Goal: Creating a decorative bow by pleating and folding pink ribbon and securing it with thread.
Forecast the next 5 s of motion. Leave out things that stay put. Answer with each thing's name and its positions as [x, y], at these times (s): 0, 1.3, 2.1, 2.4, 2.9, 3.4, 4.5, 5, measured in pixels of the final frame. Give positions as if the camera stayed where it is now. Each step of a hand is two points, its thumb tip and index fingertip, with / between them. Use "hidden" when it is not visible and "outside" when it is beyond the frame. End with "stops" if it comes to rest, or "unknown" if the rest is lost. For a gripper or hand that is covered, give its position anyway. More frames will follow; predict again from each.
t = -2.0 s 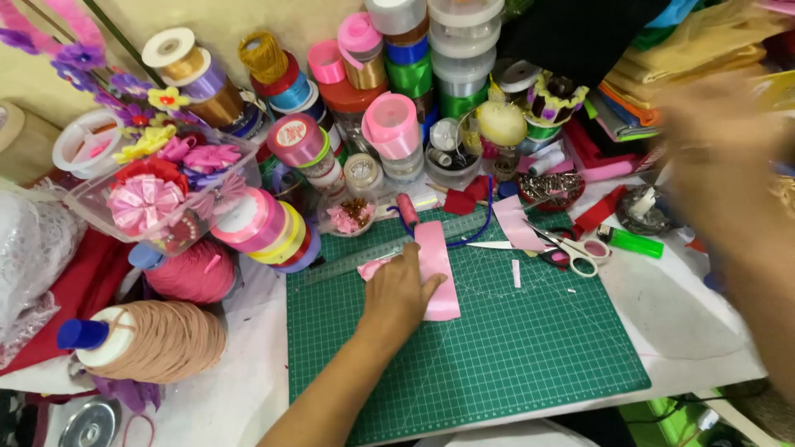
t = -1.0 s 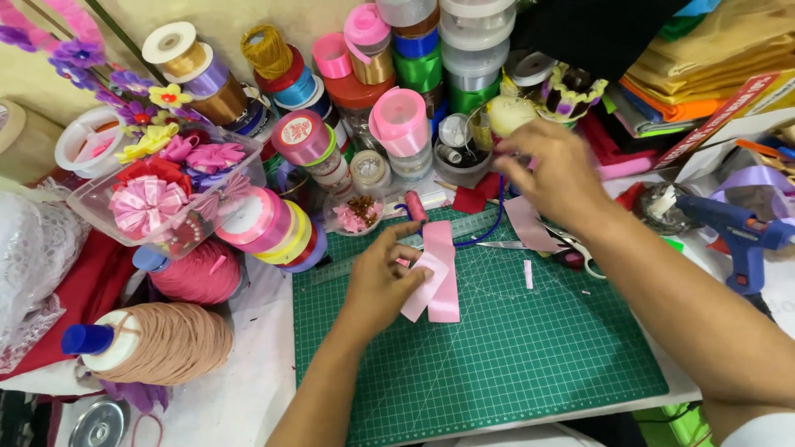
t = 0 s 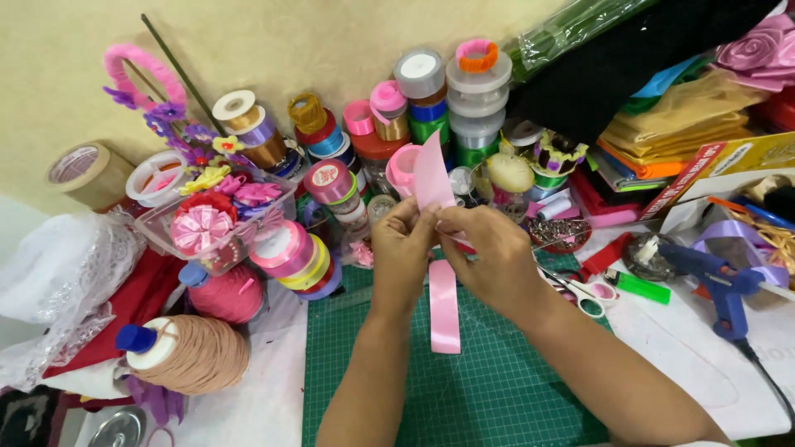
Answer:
pink satin ribbon strip: [435, 189] [452, 262] [444, 261] [443, 264] [469, 250] [471, 246] [480, 240] [481, 250]
left hand: [441, 201]/[441, 184] [429, 250]/[413, 169] [421, 247]/[406, 168] [441, 246]/[403, 164] [450, 236]/[404, 163] [456, 230]/[405, 160] [462, 229]/[416, 158] [463, 239]/[414, 159]
right hand: [438, 229]/[433, 221] [470, 260]/[462, 260] [463, 265]/[454, 260] [462, 267]/[451, 263] [487, 212]/[466, 217] [475, 241]/[471, 221] [476, 238]/[477, 223] [473, 242]/[482, 242]

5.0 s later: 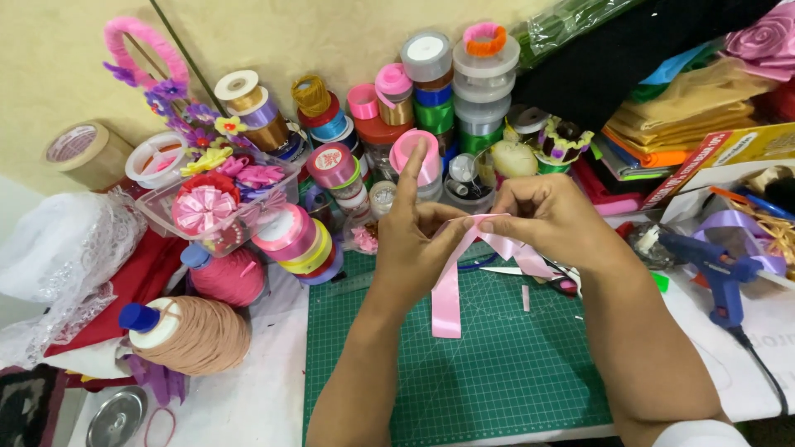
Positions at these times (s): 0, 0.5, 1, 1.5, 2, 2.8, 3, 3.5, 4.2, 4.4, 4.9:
pink satin ribbon strip: [486, 235] [486, 243] [478, 263] [442, 190] [453, 185] [482, 170] [483, 170] [483, 174] [499, 202] [504, 211] [495, 216]
left hand: [468, 223]/[420, 142] [472, 225]/[434, 142] [478, 252]/[469, 172] [430, 190]/[408, 202] [437, 198]/[442, 173] [454, 205]/[465, 179] [453, 208]/[464, 180] [462, 203]/[461, 185] [472, 225]/[481, 208] [479, 229]/[486, 206] [471, 233]/[461, 171]
right hand: [477, 227]/[486, 227] [473, 227]/[473, 222] [484, 238]/[479, 239] [435, 251]/[430, 225] [448, 214]/[448, 211] [479, 186]/[480, 192] [477, 189]/[479, 192] [476, 189]/[488, 180] [487, 215]/[502, 135] [484, 228]/[483, 150] [480, 234]/[476, 166]

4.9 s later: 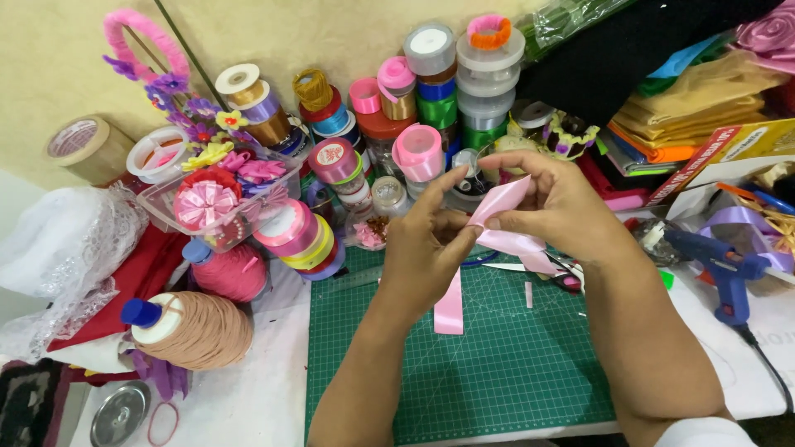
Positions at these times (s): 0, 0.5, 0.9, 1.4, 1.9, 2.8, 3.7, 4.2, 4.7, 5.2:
pink satin ribbon strip: [501, 212] [508, 190] [509, 191] [510, 193] [512, 192] [516, 189] [509, 195] [503, 190] [483, 215] [501, 188]
left hand: [477, 229]/[466, 166] [483, 204]/[421, 139] [479, 198]/[411, 140] [480, 200]/[415, 139] [472, 196]/[411, 137] [495, 204]/[425, 149] [471, 200]/[400, 138] [458, 194]/[390, 139] [423, 182]/[409, 147] [480, 199]/[449, 149]
right hand: [485, 230]/[481, 161] [494, 198]/[510, 142] [495, 198]/[516, 145] [498, 201]/[517, 144] [498, 200]/[516, 145] [498, 193]/[523, 148] [494, 204]/[512, 155] [496, 185]/[528, 147] [472, 203]/[486, 199] [487, 189]/[516, 156]

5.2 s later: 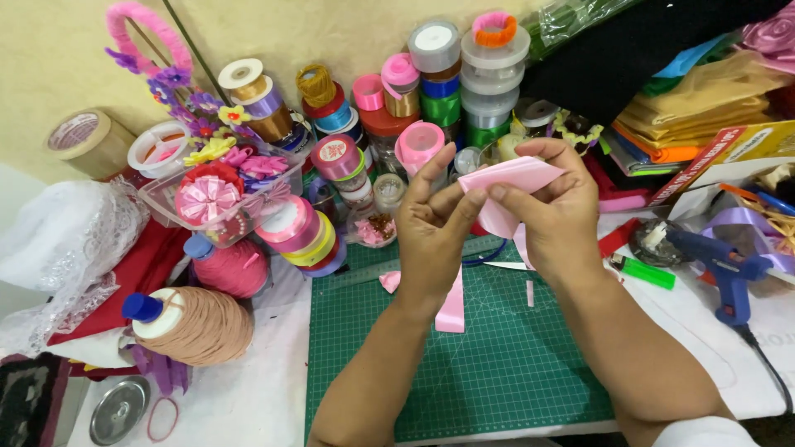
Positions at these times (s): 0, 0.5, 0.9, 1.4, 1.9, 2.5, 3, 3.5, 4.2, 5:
pink satin ribbon strip: [506, 186] [499, 190] [495, 194] [488, 197] [483, 205] [469, 213] [459, 210] [460, 210] [470, 214] [473, 217]
left hand: [484, 196]/[453, 146] [475, 194]/[444, 151] [472, 196]/[435, 150] [469, 194]/[425, 148] [467, 198]/[424, 150] [460, 196]/[413, 149] [452, 195]/[401, 152] [450, 194]/[399, 150] [460, 198]/[408, 152] [461, 197]/[414, 152]
right hand: [491, 187]/[521, 154] [483, 193]/[513, 159] [476, 196]/[504, 161] [477, 199]/[497, 163] [483, 185]/[487, 165] [486, 189]/[473, 191] [478, 194]/[456, 186] [472, 192]/[462, 184] [473, 196]/[478, 184] [476, 196]/[478, 184]

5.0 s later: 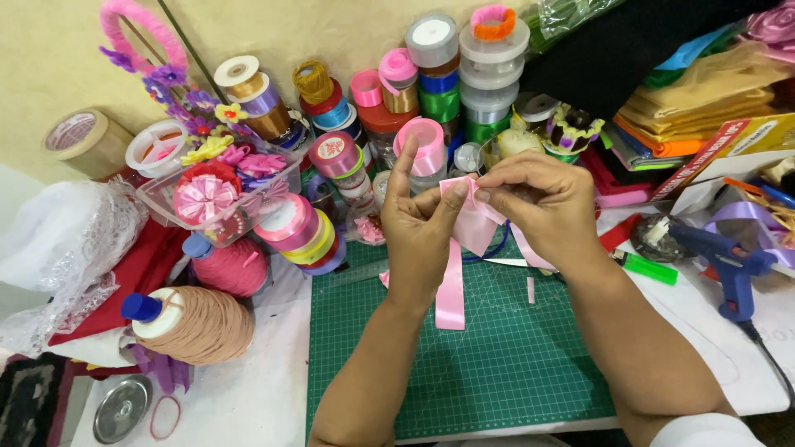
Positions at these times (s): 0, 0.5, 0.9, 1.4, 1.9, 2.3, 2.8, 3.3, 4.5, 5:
pink satin ribbon strip: [472, 214] [466, 209] [460, 203] [458, 203] [461, 206] [461, 205] [465, 210] [469, 204] [464, 210] [463, 209]
left hand: [459, 193]/[412, 149] [464, 192]/[409, 142] [452, 186]/[388, 137] [447, 183]/[383, 139] [456, 188]/[391, 137] [465, 188]/[398, 133] [476, 195]/[390, 131] [469, 192]/[394, 135] stops
right hand: [475, 193]/[477, 180] [476, 195]/[478, 173] [480, 206]/[474, 162] [470, 197]/[475, 164] [483, 208]/[477, 172] [468, 197]/[472, 179] [470, 204]/[470, 193] [473, 193]/[475, 186] [466, 206]/[469, 196] [467, 207]/[468, 202]

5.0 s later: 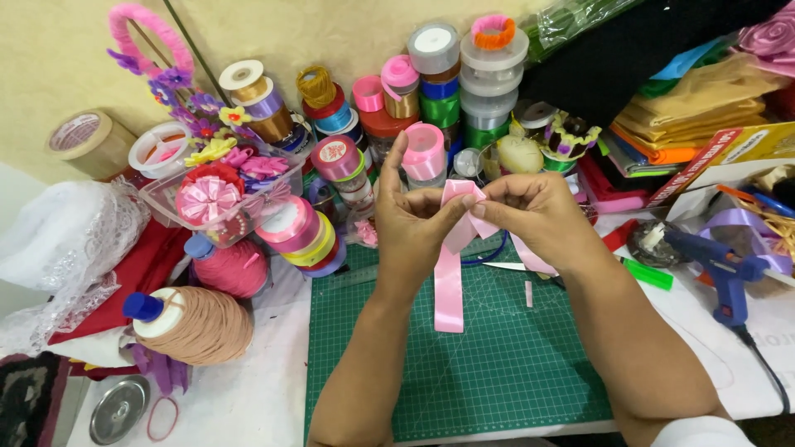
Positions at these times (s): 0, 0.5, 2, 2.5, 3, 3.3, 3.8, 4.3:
pink satin ribbon strip: [465, 214] [465, 214] [481, 229] [481, 225] [478, 223] [482, 219] [492, 192] [485, 194]
left hand: [473, 199]/[401, 134] [473, 201]/[404, 133] [477, 251]/[489, 235] [482, 243]/[488, 234] [484, 246]/[485, 238] [481, 245]/[485, 215] [475, 207]/[449, 150] [491, 224]/[455, 158]
right hand: [468, 211]/[469, 207] [471, 216]/[467, 210] [480, 229]/[478, 223] [480, 229]/[477, 222] [477, 227]/[474, 227] [483, 214]/[479, 211] [496, 184]/[496, 184] [495, 189]/[497, 190]

